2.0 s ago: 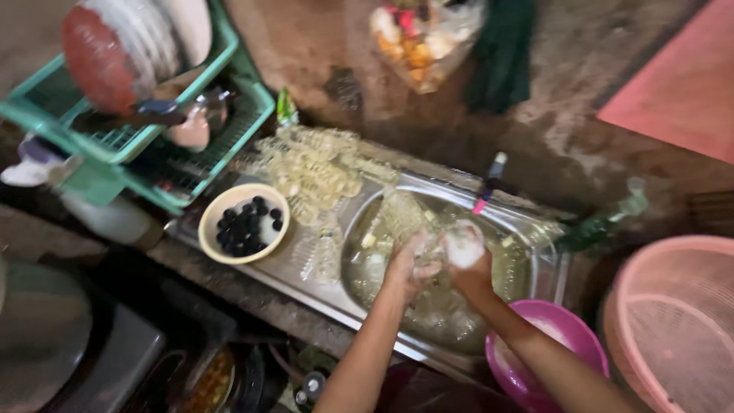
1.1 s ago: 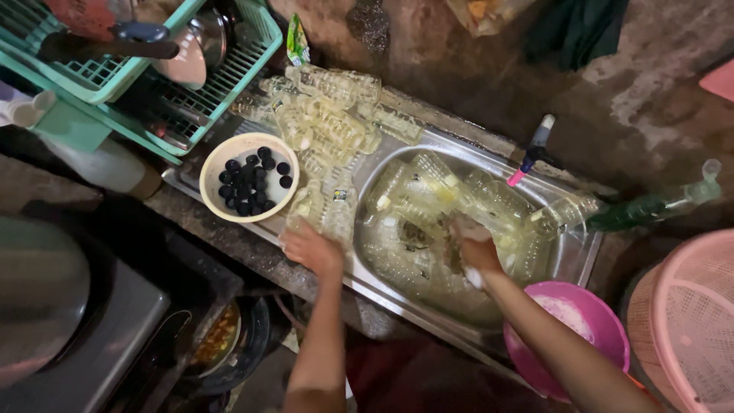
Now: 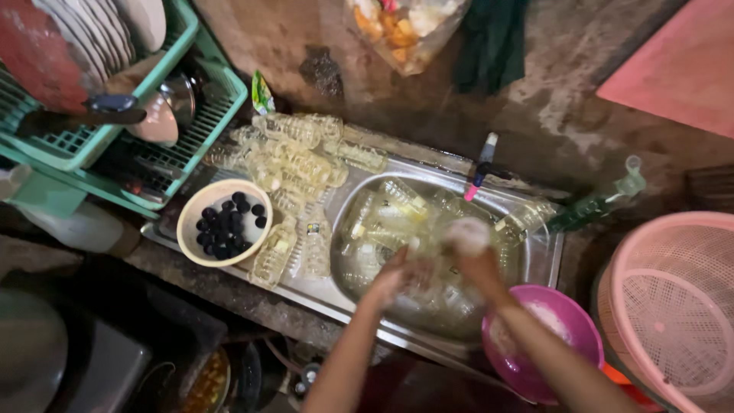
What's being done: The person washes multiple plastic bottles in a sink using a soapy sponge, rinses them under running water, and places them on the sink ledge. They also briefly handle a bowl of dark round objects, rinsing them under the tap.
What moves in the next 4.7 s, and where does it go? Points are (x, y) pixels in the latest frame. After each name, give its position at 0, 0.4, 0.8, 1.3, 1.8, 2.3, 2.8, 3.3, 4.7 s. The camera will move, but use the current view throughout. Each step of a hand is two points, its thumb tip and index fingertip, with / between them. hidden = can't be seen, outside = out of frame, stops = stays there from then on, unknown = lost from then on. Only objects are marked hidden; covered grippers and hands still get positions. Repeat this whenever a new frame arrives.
clear plastic bottle: (422, 262) (446, 240) (457, 239) (471, 245) (487, 244) (471, 245) (467, 250) (459, 243) (469, 265)
soapy green sponge: (466, 237) (468, 206) (466, 202) (469, 188) (478, 188) (478, 192) (475, 201) (468, 206) (481, 201)
left hand: (422, 264)/(415, 253) (428, 244)/(437, 239) (429, 241)/(434, 232) (443, 260)/(433, 235) (479, 283)/(464, 229) (466, 278)/(447, 229) (444, 238)/(439, 225) (427, 236)/(434, 233) (457, 254)/(458, 235)
right hand: (440, 243)/(436, 239) (451, 210)/(442, 195) (448, 203)/(439, 199) (447, 192)/(449, 184) (457, 200)/(458, 180) (457, 204)/(459, 183) (460, 199)/(460, 191) (451, 205)/(444, 202) (462, 201)/(459, 196)

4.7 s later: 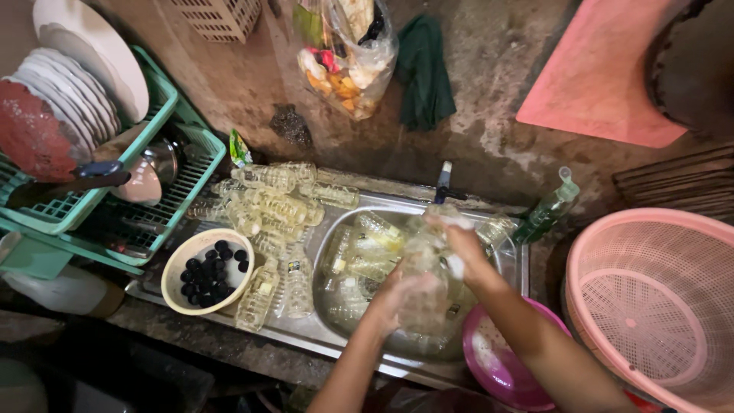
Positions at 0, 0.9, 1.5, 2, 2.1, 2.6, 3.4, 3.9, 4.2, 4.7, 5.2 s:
clear plastic bottle: (424, 278) (361, 265) (272, 288) (264, 295) (262, 296) stops
clear plastic bottle: hidden hidden hidden hidden hidden hidden (362, 260) (390, 253) (408, 247) (424, 251) (420, 277)
soapy green sponge: (446, 221) (391, 281) (388, 284) (398, 272) (400, 272) (398, 271) (419, 278) (390, 258) (430, 221) (456, 209) (433, 232)
left hand: (427, 272)/(429, 255) (373, 257)/(381, 257) (304, 305)/(276, 282) (311, 300)/(311, 282) (313, 296)/(311, 288) (316, 307)/(320, 281) (361, 277)/(333, 259) (379, 260)/(393, 265) (395, 255)/(394, 244) (404, 256)/(428, 263) (407, 261)/(413, 265)
right hand: (429, 224)/(426, 219) (379, 313)/(375, 295) (378, 295)/(379, 280) (390, 279)/(387, 269) (392, 277)/(390, 269) (385, 275)/(385, 268) (407, 277)/(405, 271) (381, 253)/(379, 237) (416, 225)/(420, 216) (439, 211)/(432, 203) (407, 236)/(419, 217)

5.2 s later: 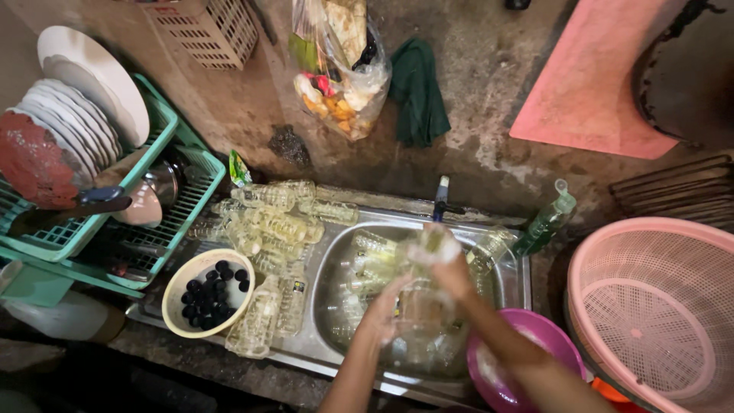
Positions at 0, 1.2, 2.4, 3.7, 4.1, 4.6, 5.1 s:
clear plastic bottle: (422, 289) (388, 262) (426, 323) (382, 299) (295, 228) (263, 223) (273, 226)
soapy green sponge: (434, 244) (429, 291) (440, 252) (414, 306) (408, 305) (326, 242) (302, 262)
left hand: (409, 273)/(415, 277) (392, 251)/(376, 252) (419, 317)/(447, 312) (383, 294)/(373, 286) (295, 229)/(283, 236) (267, 219)/(242, 232) (247, 268)/(234, 268)
right hand: (408, 249)/(420, 230) (406, 300)/(416, 280) (429, 253)/(444, 247) (414, 296)/(405, 300) (402, 286)/(398, 295) (338, 264)/(326, 239) (308, 266)/(303, 262)

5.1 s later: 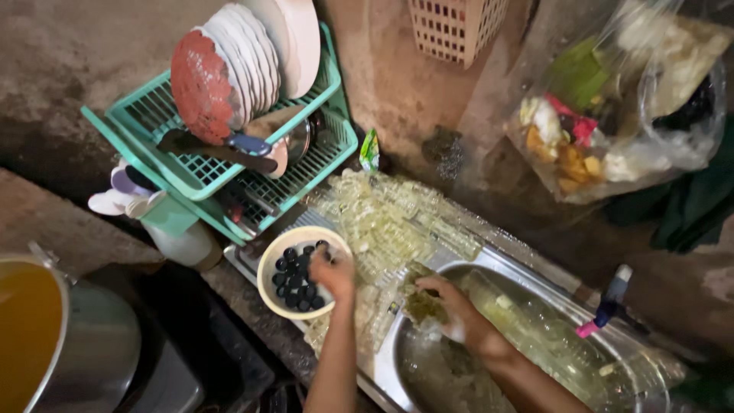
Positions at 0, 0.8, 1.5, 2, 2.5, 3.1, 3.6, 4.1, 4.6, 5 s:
clear plastic bottle: (328, 324) (328, 324) (328, 324) (328, 324) (328, 324) (328, 324) (298, 281) (298, 255) stops
clear plastic bottle: (358, 319) (358, 319) (358, 319) (358, 319) (358, 319) (358, 319) (313, 287) (309, 277) stops
clear plastic bottle: (383, 318) (383, 318) (383, 318) (383, 318) (383, 318) (376, 309) (345, 297) (338, 303) stops
soapy green sponge: (423, 298) (396, 334) outside outside outside stops
cream bowl of black caps: (304, 273) (297, 277) (381, 304) (535, 403) outside (559, 380) (541, 368) (528, 355) (550, 356) (554, 374)
left hand: (338, 252)/(326, 246) (295, 313)/(284, 298) (342, 338)/(332, 311) (455, 403)/(455, 384) outside/(494, 395) (386, 339)/(389, 318) (338, 332)/(352, 319) (432, 330)/(426, 313) (483, 372)/(496, 357) (488, 388)/(481, 328)
right hand: (425, 304)/(414, 290) (397, 320)/(382, 321) outside outside outside outside outside outside/(540, 412) (575, 385)/(628, 379) (516, 353)/(559, 328)

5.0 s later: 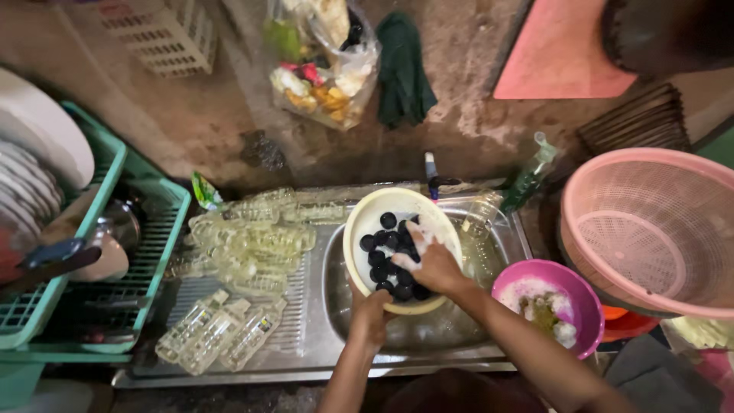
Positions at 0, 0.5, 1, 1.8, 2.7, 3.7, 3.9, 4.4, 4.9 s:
cream bowl of black caps: (403, 250) (402, 254) (401, 252) (398, 248) (403, 244) (425, 248) (435, 247) (445, 286) (376, 302)
left hand: (390, 298)/(364, 263) (386, 299)/(349, 260) (383, 299)/(340, 259) (386, 296)/(339, 254) (390, 302)/(348, 251) (411, 307)/(372, 254) (416, 308)/(377, 254) (415, 325)/(419, 317) (372, 342)/(367, 332)
right hand: (395, 260)/(410, 223) (381, 271)/(399, 228) (375, 274)/(394, 230) (370, 269)/(394, 221) (377, 257)/(402, 216) (394, 255)/(402, 233) (397, 261)/(412, 230) (441, 276)/(434, 271) (420, 277)/(422, 275)

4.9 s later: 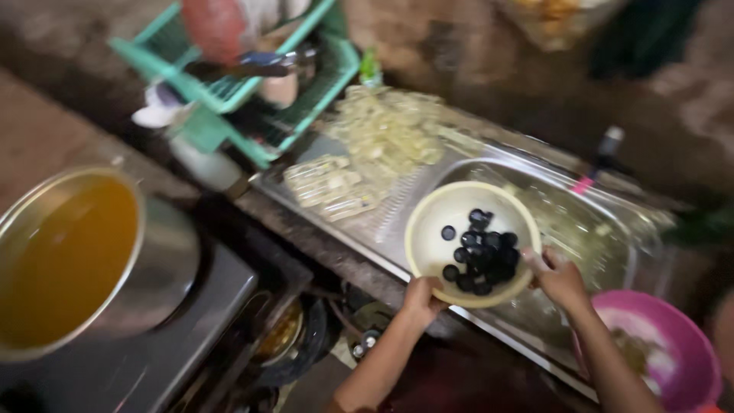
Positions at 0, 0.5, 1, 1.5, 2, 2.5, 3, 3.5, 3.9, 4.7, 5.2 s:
clear plastic bottle: hidden hidden hidden hidden hidden hidden hidden (477, 235) (489, 265) (488, 206) (513, 202)
soapy green sponge: (634, 351) (634, 351) (634, 351) (634, 351) (615, 354) (602, 372) (639, 385) (645, 390) (572, 287) (518, 163) (550, 130)
cream bowl of black caps: (473, 244) (278, 230) (255, 222) (256, 203) stops
left hand: (440, 279)/(439, 268) (304, 259)/(284, 261) (278, 240)/(280, 238) (429, 233)/(430, 228) (532, 331)/(545, 324) (539, 370)/(552, 352) (495, 289)/(507, 282) (479, 253)/(494, 239) (500, 253)/(499, 243) (482, 194)/(485, 195) (514, 193)/(503, 167)
right hand: (526, 254)/(527, 255) (453, 245)/(453, 240) (459, 241)/(458, 238) (484, 264)/(484, 240) (594, 363)/(592, 326) (583, 382)/(590, 363) (627, 376)/(629, 360) (684, 391)/(644, 368) (555, 295)/(559, 265) (498, 158)/(507, 148) (512, 137)/(556, 104)

